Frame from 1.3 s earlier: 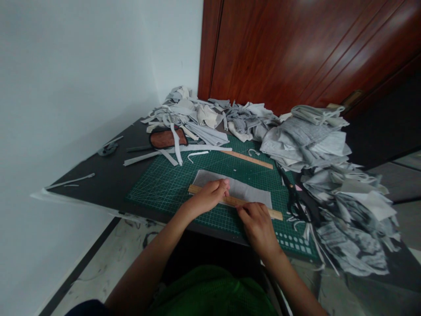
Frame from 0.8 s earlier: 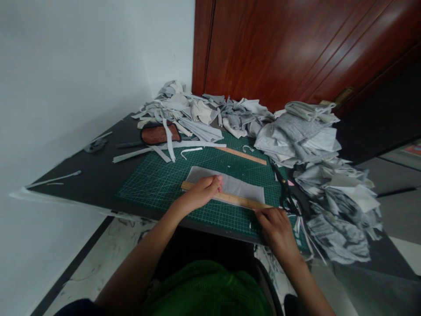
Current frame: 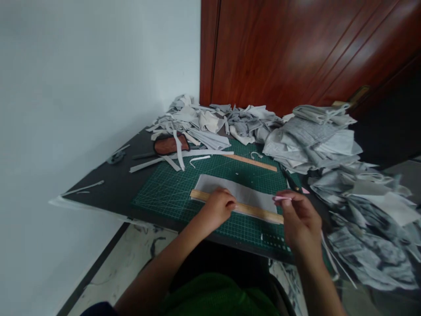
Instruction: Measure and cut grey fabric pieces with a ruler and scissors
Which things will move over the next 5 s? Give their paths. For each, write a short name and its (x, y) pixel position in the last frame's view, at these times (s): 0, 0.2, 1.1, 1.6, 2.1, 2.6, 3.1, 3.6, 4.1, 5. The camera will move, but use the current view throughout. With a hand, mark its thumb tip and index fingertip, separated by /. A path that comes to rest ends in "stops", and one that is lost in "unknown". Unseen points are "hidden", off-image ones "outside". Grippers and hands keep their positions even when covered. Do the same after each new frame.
light wooden ruler: (238, 207) (236, 208) (235, 209) (238, 209) (240, 210) (241, 211) (243, 212) (244, 212) (246, 212) (243, 207)
pink tailor's chalk: (281, 199) (272, 201) (260, 207) hidden hidden hidden hidden hidden hidden (297, 220)
left hand: (235, 205)/(236, 211) (234, 207)/(236, 213) (235, 209)/(235, 215) (232, 210)/(235, 213) (235, 210)/(236, 213) (239, 210)/(236, 213) (244, 211)/(237, 213) (237, 211)/(235, 213) (235, 209)/(235, 212) (238, 205)/(235, 208)
right hand: (284, 200)/(281, 201) (274, 198)/(271, 200) (263, 205)/(260, 206) (249, 218)/(248, 214) (255, 218)/(252, 213) (259, 216)/(254, 213) (264, 216)/(257, 213) (272, 219)/(262, 219) (269, 219)/(261, 221) (291, 222)/(284, 220)

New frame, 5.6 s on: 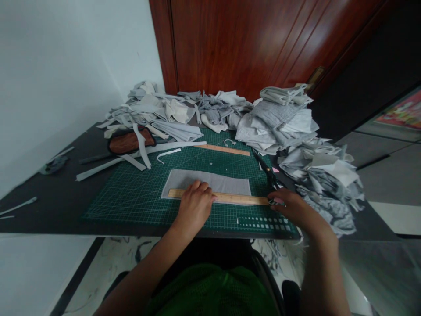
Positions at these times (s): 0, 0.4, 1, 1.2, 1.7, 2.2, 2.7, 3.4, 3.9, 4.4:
light wooden ruler: (220, 197) (219, 197) (219, 199) (220, 201) (221, 200) (221, 201) (223, 201) (228, 202) (226, 202) hidden
pink tailor's chalk: (277, 202) (281, 199) (272, 201) (272, 202) (273, 202) hidden hidden hidden hidden (204, 198)
right hand: (274, 204)/(266, 199) (276, 200)/(271, 199) (261, 204)/(259, 203) (259, 204)/(260, 205) (259, 207)/(261, 204) (237, 202)/(222, 197) (233, 203)/(225, 201) (238, 202)/(233, 203) unknown

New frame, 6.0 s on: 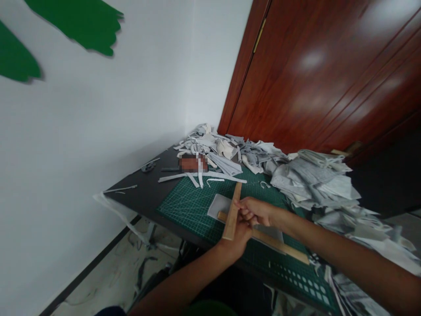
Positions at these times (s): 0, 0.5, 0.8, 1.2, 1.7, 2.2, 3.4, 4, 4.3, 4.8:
orange-brown wooden ruler: (234, 210) (217, 209) (218, 208) (218, 208) (218, 208) (216, 208) stops
left hand: (250, 229)/(257, 226) (245, 232)/(248, 231) (247, 232)/(251, 230) (250, 236)/(248, 234) (245, 234)/(248, 232) (228, 198)/(236, 188) (223, 202)/(229, 190) stops
right hand: (230, 203)/(240, 210) (228, 202)/(229, 201) (250, 219)/(245, 219) (249, 245)/(248, 232) (249, 266)/(245, 230) (247, 269)/(249, 233) (251, 265)/(254, 233) stops

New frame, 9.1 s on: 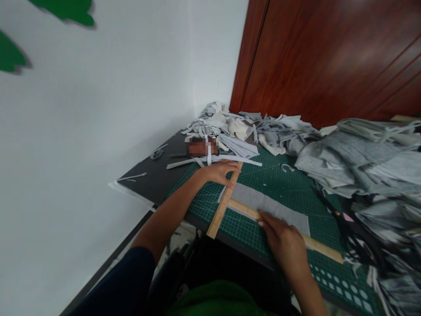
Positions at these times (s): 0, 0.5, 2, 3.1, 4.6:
right hand: (264, 222)/(258, 214) (263, 220)/(259, 214) (262, 221)/(258, 212) (224, 198)/(230, 189) (232, 186)/(230, 179)

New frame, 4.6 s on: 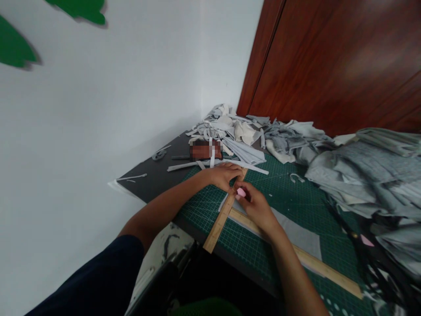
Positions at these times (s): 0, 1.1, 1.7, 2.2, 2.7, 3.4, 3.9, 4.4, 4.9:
pink tailor's chalk: (241, 192) (246, 208) (245, 210) (240, 192) (212, 204) (214, 206) stops
left hand: (233, 194)/(240, 181) (236, 197)/(246, 180) (235, 197)/(245, 180) (233, 193)/(245, 181) (233, 191)/(244, 178) (230, 193)/(245, 180) (235, 169)/(237, 165) (211, 189)/(213, 192) (213, 214)/(217, 206)
right hand: (235, 195)/(234, 187) (236, 217)/(238, 216) (235, 212)/(235, 212) (237, 192)/(234, 188) (212, 206)/(209, 205) (218, 215)/(233, 184) (220, 215)/(231, 186) (221, 217)/(231, 188) (223, 217)/(233, 185)

